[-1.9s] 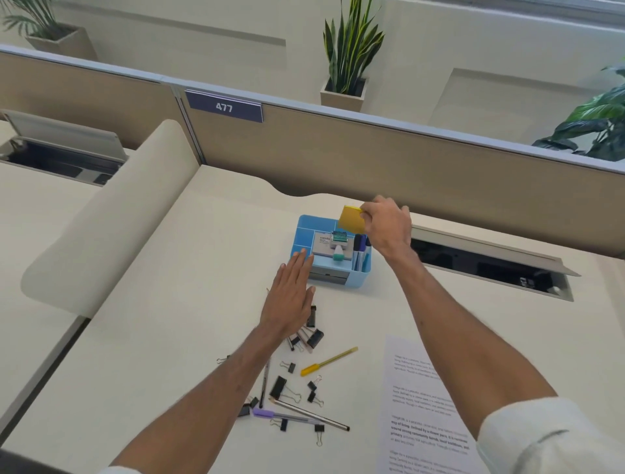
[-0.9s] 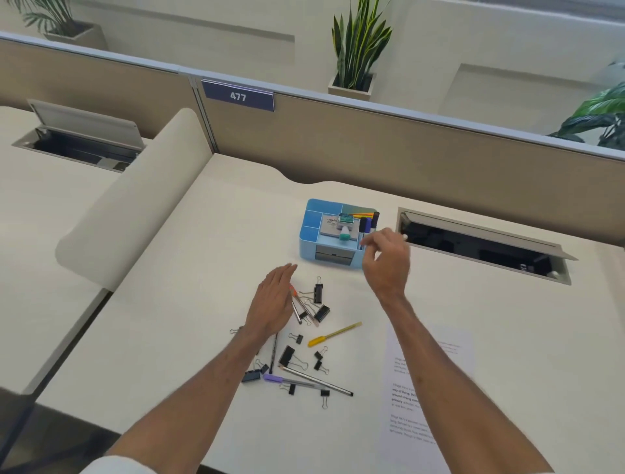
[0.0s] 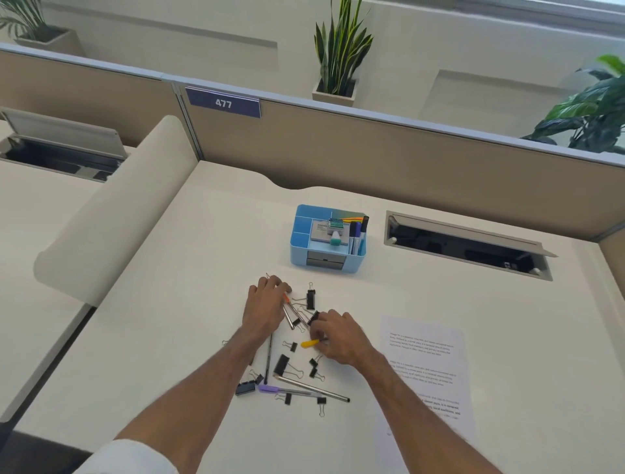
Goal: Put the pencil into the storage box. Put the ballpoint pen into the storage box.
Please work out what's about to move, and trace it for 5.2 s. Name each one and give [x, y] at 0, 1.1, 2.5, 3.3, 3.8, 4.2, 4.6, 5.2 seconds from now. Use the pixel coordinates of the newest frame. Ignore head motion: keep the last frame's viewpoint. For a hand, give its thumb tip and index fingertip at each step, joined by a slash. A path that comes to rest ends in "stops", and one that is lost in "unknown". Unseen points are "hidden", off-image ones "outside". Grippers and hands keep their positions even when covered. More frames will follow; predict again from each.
yellow ballpoint pen: [313, 342] [331, 236] [311, 212] stops
orange ballpoint pen: [291, 304] [288, 256] [306, 217] stops
purple ballpoint pen: [284, 391] [284, 391] [284, 391] [264, 388] [274, 370] [297, 300] [326, 226] [311, 220]
dark grey ballpoint pen: hidden [258, 334] [258, 334] [258, 334] [262, 321] [253, 301] [272, 238] [294, 212]
left hand: [280, 295]/[288, 283] [278, 257]/[279, 253] [271, 247]/[276, 235] [250, 322]/[254, 314] [263, 321]/[258, 308] [253, 305]/[251, 292] [269, 233]/[263, 221] [287, 205]/[286, 196]
right hand: [317, 340]/[315, 336] [339, 220]/[339, 220] [314, 214]/[318, 210] [266, 392]/[276, 381] [274, 372]/[285, 371] [295, 298]/[303, 303] [332, 218]/[334, 221] [320, 208]/[324, 206]

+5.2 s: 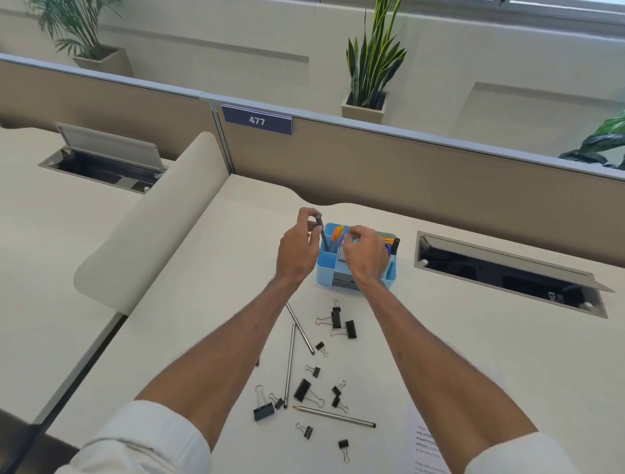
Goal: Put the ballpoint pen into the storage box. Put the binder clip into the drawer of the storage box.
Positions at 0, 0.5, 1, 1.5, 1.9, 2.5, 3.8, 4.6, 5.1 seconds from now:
purple ballpoint pen: [339, 240] [333, 239] [328, 237] [323, 235] stops
silver striped pencil: [301, 328] [301, 328] [301, 328] [301, 328] [292, 317] [314, 288] [333, 254] stops
silver striped pencil: [290, 366] [290, 366] [290, 366] [290, 366] [288, 370] [284, 324] [323, 235] [328, 245] [328, 245]
silver striped pencil: [334, 416] [334, 416] [334, 416] [334, 416] [334, 416] [334, 416] [334, 416] [334, 416] [318, 392]
left hand: [316, 226]/[316, 217] [326, 216]/[322, 207] [323, 234]/[322, 226] [279, 292]/[281, 283] [294, 335]/[282, 335] [293, 300]/[286, 300] [319, 231]/[313, 227] [321, 275]/[317, 252] [328, 295]/[331, 265]
right hand: [350, 230]/[354, 227] [364, 243]/[363, 241] [356, 255]/[352, 248] [313, 300]/[307, 300] [291, 311]/[297, 308] [311, 286]/[313, 281] [349, 239]/[352, 235] [312, 399]/[319, 390] [323, 395]/[326, 389]

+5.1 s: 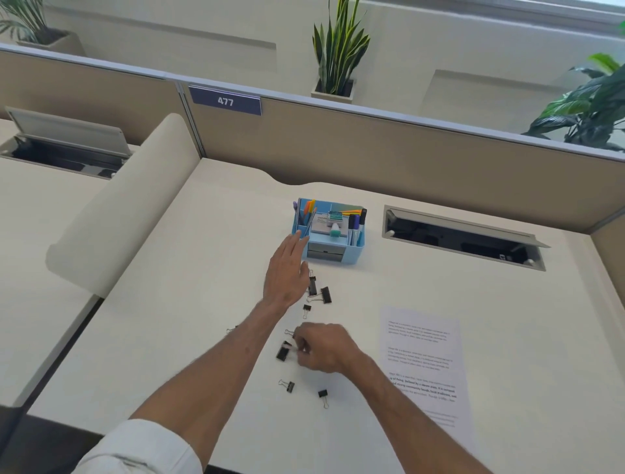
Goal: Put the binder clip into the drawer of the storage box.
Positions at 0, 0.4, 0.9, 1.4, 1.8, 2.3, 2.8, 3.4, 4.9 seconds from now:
silver striped pencil: [298, 349] [334, 232] [305, 217] [307, 217] [307, 217] [307, 217] [307, 217] [307, 217] hidden
large black binder clip: [326, 294] [326, 294] [326, 294] [326, 294] [326, 294] [326, 294] [326, 294] hidden [349, 263]
left hand: [303, 261]/[304, 234] [292, 256]/[292, 228] [290, 253]/[291, 227] [300, 258]/[301, 232] [299, 259]/[304, 233] [294, 261]/[306, 234] [291, 264]/[306, 233] [293, 264]/[305, 231] [315, 291]/[307, 274]
right hand: [302, 351]/[305, 346] [346, 220]/[350, 222] [311, 206]/[313, 210] [335, 224]/[332, 225] [324, 263]/[320, 258] [319, 263]/[319, 253] [318, 248]/[318, 249] [320, 259]/[319, 264] [343, 270]/[354, 258]

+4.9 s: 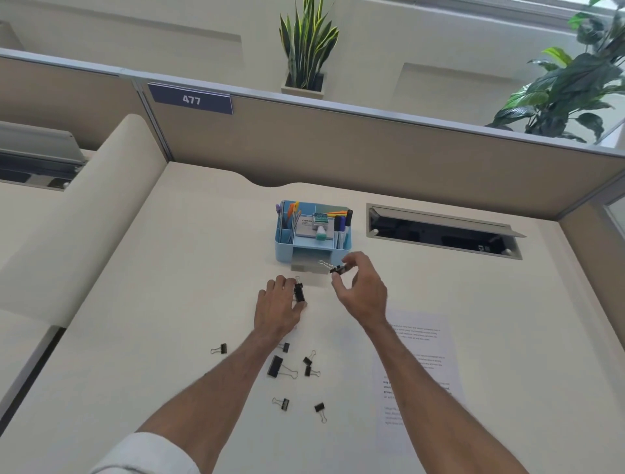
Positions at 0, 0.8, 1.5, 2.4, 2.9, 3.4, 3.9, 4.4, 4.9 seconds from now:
large black binder clip: [338, 269] [308, 261] hidden [311, 261] [311, 261] [311, 261] [311, 261] hidden hidden
large black binder clip: [299, 293] [292, 292] [307, 257] [305, 255] hidden hidden hidden hidden hidden
large black binder clip: [275, 366] [275, 366] [275, 366] [275, 366] [274, 366] [272, 349] [306, 299] [321, 257] [315, 257]
large black binder clip: [215, 404] [215, 404] [215, 404] [215, 404] [215, 404] [211, 404] [258, 330] [294, 265] [300, 258]
left hand: [303, 300]/[294, 281] [293, 296]/[291, 281] [317, 258]/[304, 250] [266, 288]/[264, 281] [199, 368]/[209, 349] [219, 413]/[216, 390] [266, 333]/[257, 327] [303, 269]/[295, 256] [306, 263]/[299, 248]
right hand: [332, 276]/[343, 263] [314, 257]/[319, 260] [331, 264]/[331, 261] [309, 308]/[305, 307] [286, 365]/[268, 356] [279, 352]/[283, 346] [308, 303]/[311, 302] [325, 255]/[331, 257] [322, 252]/[329, 254]

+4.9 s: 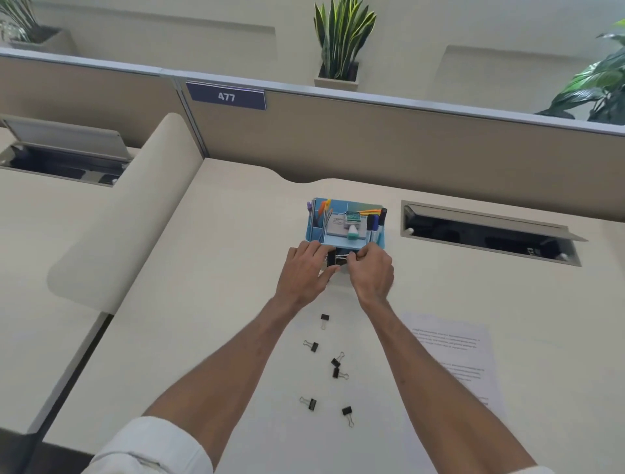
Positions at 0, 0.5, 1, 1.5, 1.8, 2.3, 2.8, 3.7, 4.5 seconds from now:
large black binder clip: [331, 258] [342, 258] stops
left hand: [337, 264]/[330, 248] [345, 265]/[342, 246] [349, 265]/[346, 253] [328, 262]/[334, 250] [325, 262]/[324, 238] stops
right hand: [354, 253]/[361, 255] [368, 252]/[376, 258] [368, 264]/[374, 270] [368, 270]/[367, 275] [367, 275]/[352, 281] [356, 270]/[343, 264] [344, 257]/[343, 264] [357, 262]/[357, 256] [365, 285]/[359, 276]

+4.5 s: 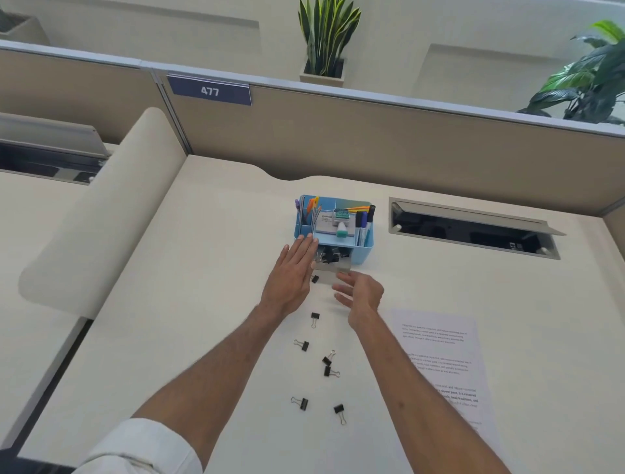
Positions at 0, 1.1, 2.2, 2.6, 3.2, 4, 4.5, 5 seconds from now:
translucent grey drawer: hidden [333, 258] [331, 263] [328, 271] stops
small black binder clip: [315, 279] [315, 279] [315, 279] [315, 279] [315, 279] [333, 308] [349, 278] [337, 274]
small black binder clip: [314, 317] [314, 317] [314, 317] [314, 317] [314, 317] [317, 316] [314, 298] [324, 274]
left hand: [310, 261]/[313, 236] [310, 262]/[312, 237] [290, 277]/[313, 237] [289, 277]/[312, 238] [250, 293]/[260, 264] [321, 321]/[318, 307] [317, 300]/[315, 296] [321, 261]/[324, 257]
right hand: [355, 282]/[349, 274] [341, 280]/[337, 262] [341, 287]/[333, 263] [338, 294]/[330, 274] [334, 303]/[320, 288] [342, 311]/[338, 309] [348, 278]/[348, 278] [351, 269]/[347, 262]

